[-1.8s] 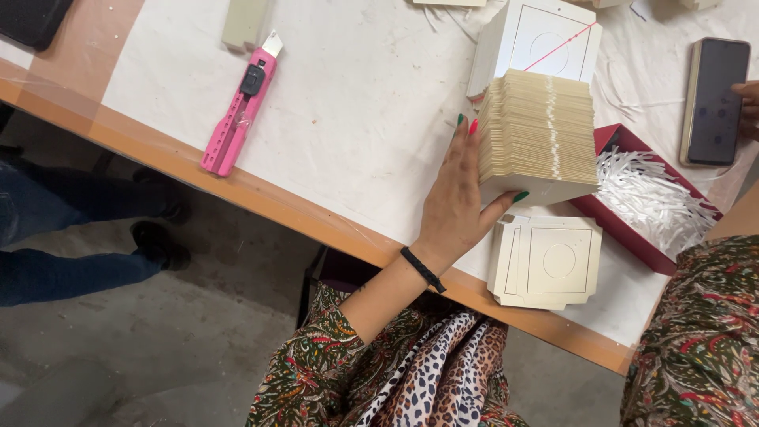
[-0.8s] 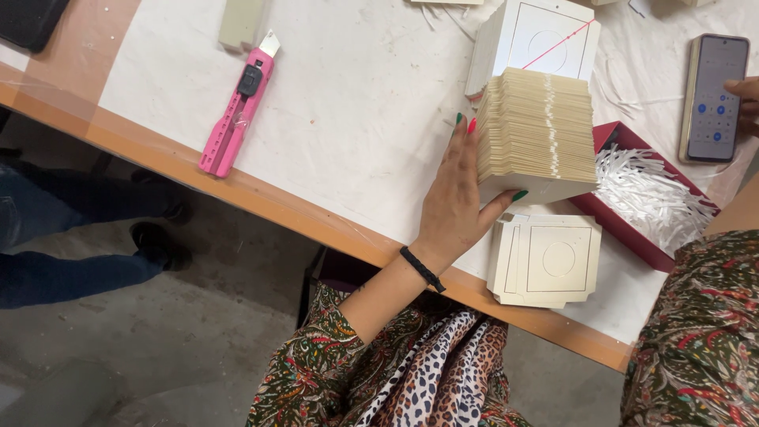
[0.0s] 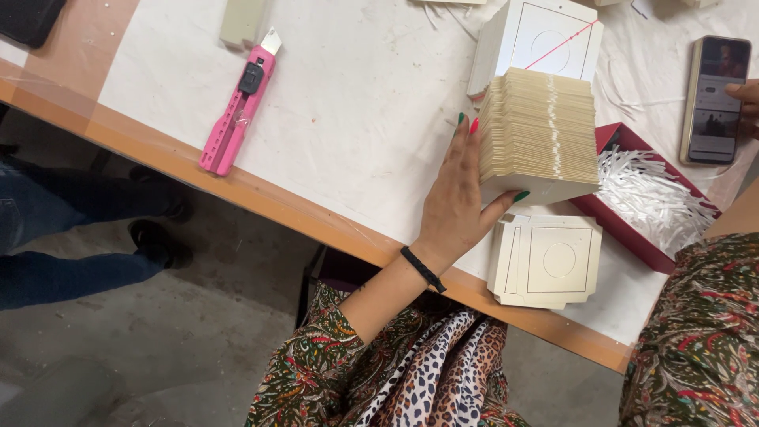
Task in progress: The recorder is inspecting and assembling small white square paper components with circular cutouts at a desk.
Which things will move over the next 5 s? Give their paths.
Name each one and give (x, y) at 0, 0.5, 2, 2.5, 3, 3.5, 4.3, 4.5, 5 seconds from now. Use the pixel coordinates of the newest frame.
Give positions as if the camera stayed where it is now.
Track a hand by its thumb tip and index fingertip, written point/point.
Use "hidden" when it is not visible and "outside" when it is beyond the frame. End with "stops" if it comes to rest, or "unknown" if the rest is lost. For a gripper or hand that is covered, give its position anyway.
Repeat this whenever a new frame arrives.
right hand: (723, 92)/(711, 106) (722, 95)/(718, 104) (726, 90)/(720, 101) (732, 90)/(730, 106) (731, 120)/(740, 97) (734, 88)/(738, 94) (745, 80)/(747, 85) (746, 77)/(746, 84) (741, 86)/(755, 74)

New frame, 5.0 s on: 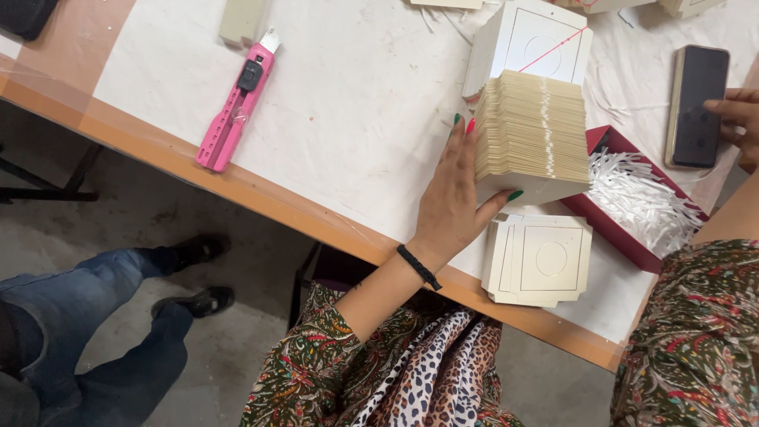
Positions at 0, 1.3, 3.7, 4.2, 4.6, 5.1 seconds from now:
smartphone with pink patterned case: (697, 107) (702, 104) (668, 124) stops
left hand: (516, 195)/(470, 125) (519, 189)/(474, 119) (498, 179)/(461, 105) (493, 186)/(425, 108) (474, 267)/(449, 224) (518, 301)/(522, 262)
right hand: (710, 104)/(721, 93) (669, 105)/(691, 111) (623, 230)/(637, 228) (593, 292)/(604, 287) (630, 205)/(637, 195) (628, 251)/(631, 245)

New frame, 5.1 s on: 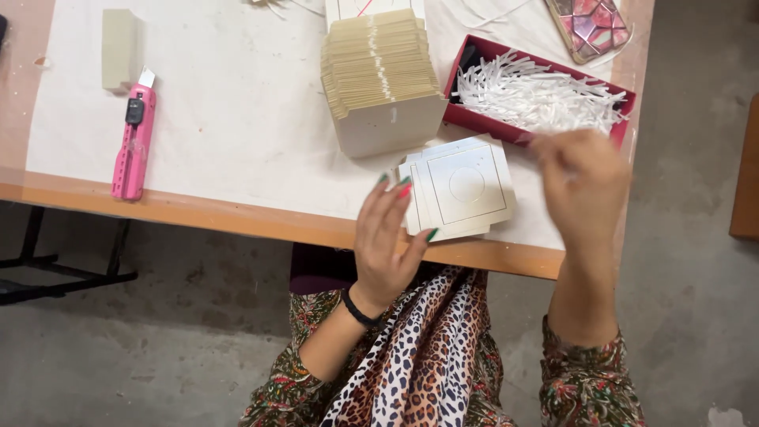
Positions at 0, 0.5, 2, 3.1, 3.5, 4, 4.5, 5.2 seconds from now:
smartphone with pink patterned case: (586, 21) (586, 21) (583, 26) (555, 85) stops
thin white ribbon strip: hidden hidden hidden (440, 276) (466, 298) (448, 297) stops
left hand: (433, 231)/(405, 189) (414, 222)/(416, 213) (389, 203)/(383, 194) (436, 271)/(444, 277) (446, 282)/(449, 274) (443, 279)/(442, 274) (438, 279)/(439, 284) (443, 284)/(447, 276)
right hand: (537, 150)/(536, 144) (517, 150)/(527, 103) (561, 22)/outside (450, 285)/(462, 274) (456, 298)/(466, 293) (441, 316)/(454, 303) (467, 314)/(479, 289) (447, 295)/(457, 288)

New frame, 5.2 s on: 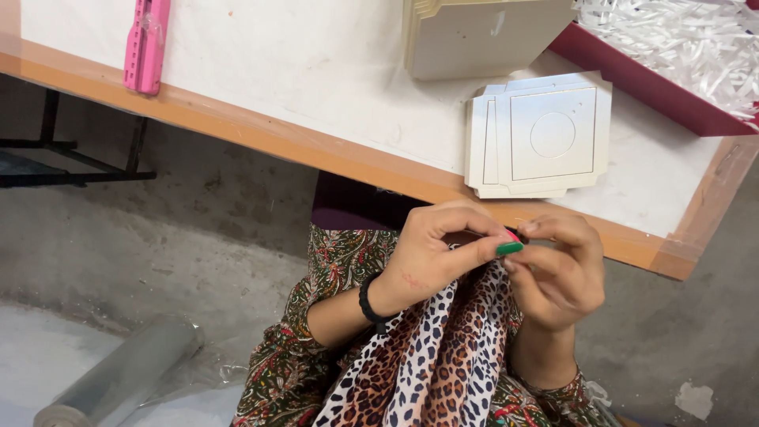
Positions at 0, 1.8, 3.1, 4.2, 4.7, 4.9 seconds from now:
white square card with circular cutout: (553, 134) (553, 134) (553, 134) (584, 180) (517, 225) (537, 222)
left hand: (499, 247)/(505, 237) (500, 260)/(502, 246) (507, 280)/(512, 262) (506, 231)/(500, 166) (479, 218)/(498, 200) (505, 246)/(520, 227)

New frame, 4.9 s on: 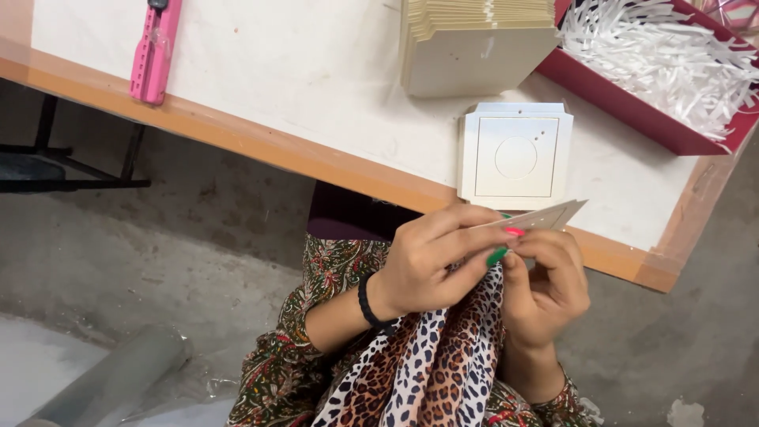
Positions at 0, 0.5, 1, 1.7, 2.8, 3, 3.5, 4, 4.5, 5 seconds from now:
white square card with circular cutout: (522, 224) (517, 223) (523, 222) (537, 227) (511, 176) (507, 175) (483, 180) (510, 223) (491, 197) (472, 196)
thin white ribbon strip: hidden hidden (523, 244) hidden (528, 241) (520, 245) (498, 256) (497, 260) (494, 262) (498, 256)
left hand: (493, 248)/(506, 229) (491, 253)/(489, 240) (487, 240)/(497, 213) (484, 252)/(507, 238) (496, 260)/(520, 239) (504, 284)/(511, 235) (493, 239)/(478, 229) (488, 259)/(490, 248) (489, 249)/(472, 238) (488, 250)/(471, 244)
right hand: (510, 249)/(519, 245) (491, 258)/(507, 237) (527, 249)/(529, 245) (536, 245)/(533, 249) (541, 253)/(535, 237) (533, 246)/(527, 236) (496, 259)/(503, 242) (515, 260)/(515, 250) (484, 270)/(498, 250) (496, 260)/(506, 246)

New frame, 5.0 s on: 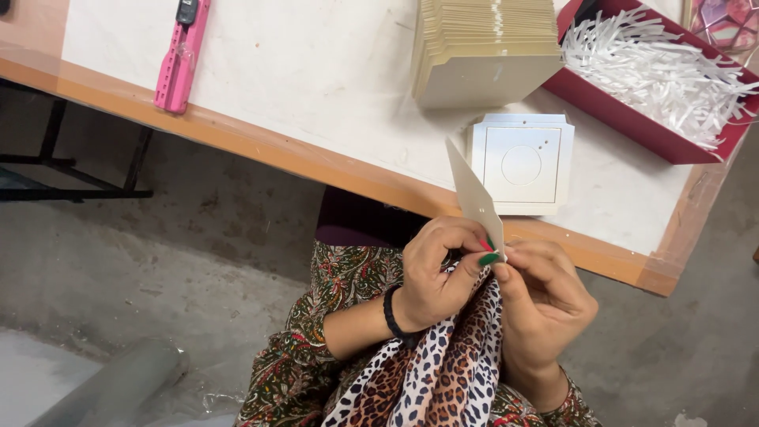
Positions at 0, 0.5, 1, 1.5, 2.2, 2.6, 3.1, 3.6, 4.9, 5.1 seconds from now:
white square card with circular cutout: (476, 199) (487, 140) (499, 80) stops
white square card with circular cutout: (521, 165) (521, 165) (521, 165) (521, 165) (521, 165) (521, 165) (521, 165) (521, 165) (534, 200) (521, 213)
thin white ribbon strip: hidden hidden hidden hidden (526, 252) (516, 243) (504, 231) hidden hidden hidden
left hand: (491, 251)/(475, 245) (486, 216)/(474, 194) (458, 187)/(453, 172) (470, 194)/(466, 181) (524, 260)/(532, 262) (511, 245)/(516, 219) (495, 234)/(498, 222) (498, 237)/(489, 228) (508, 188)/(534, 158) (488, 213)/(515, 196)
right hand: (498, 262)/(508, 248) (560, 137)/(571, 137) (574, 91)/(601, 23) (648, 80)/(654, 71) (537, 229)/(528, 218) (518, 239)/(522, 226) (498, 239)/(501, 226) (494, 242)/(498, 229) (594, 233)/(592, 231) (543, 237)/(539, 230)

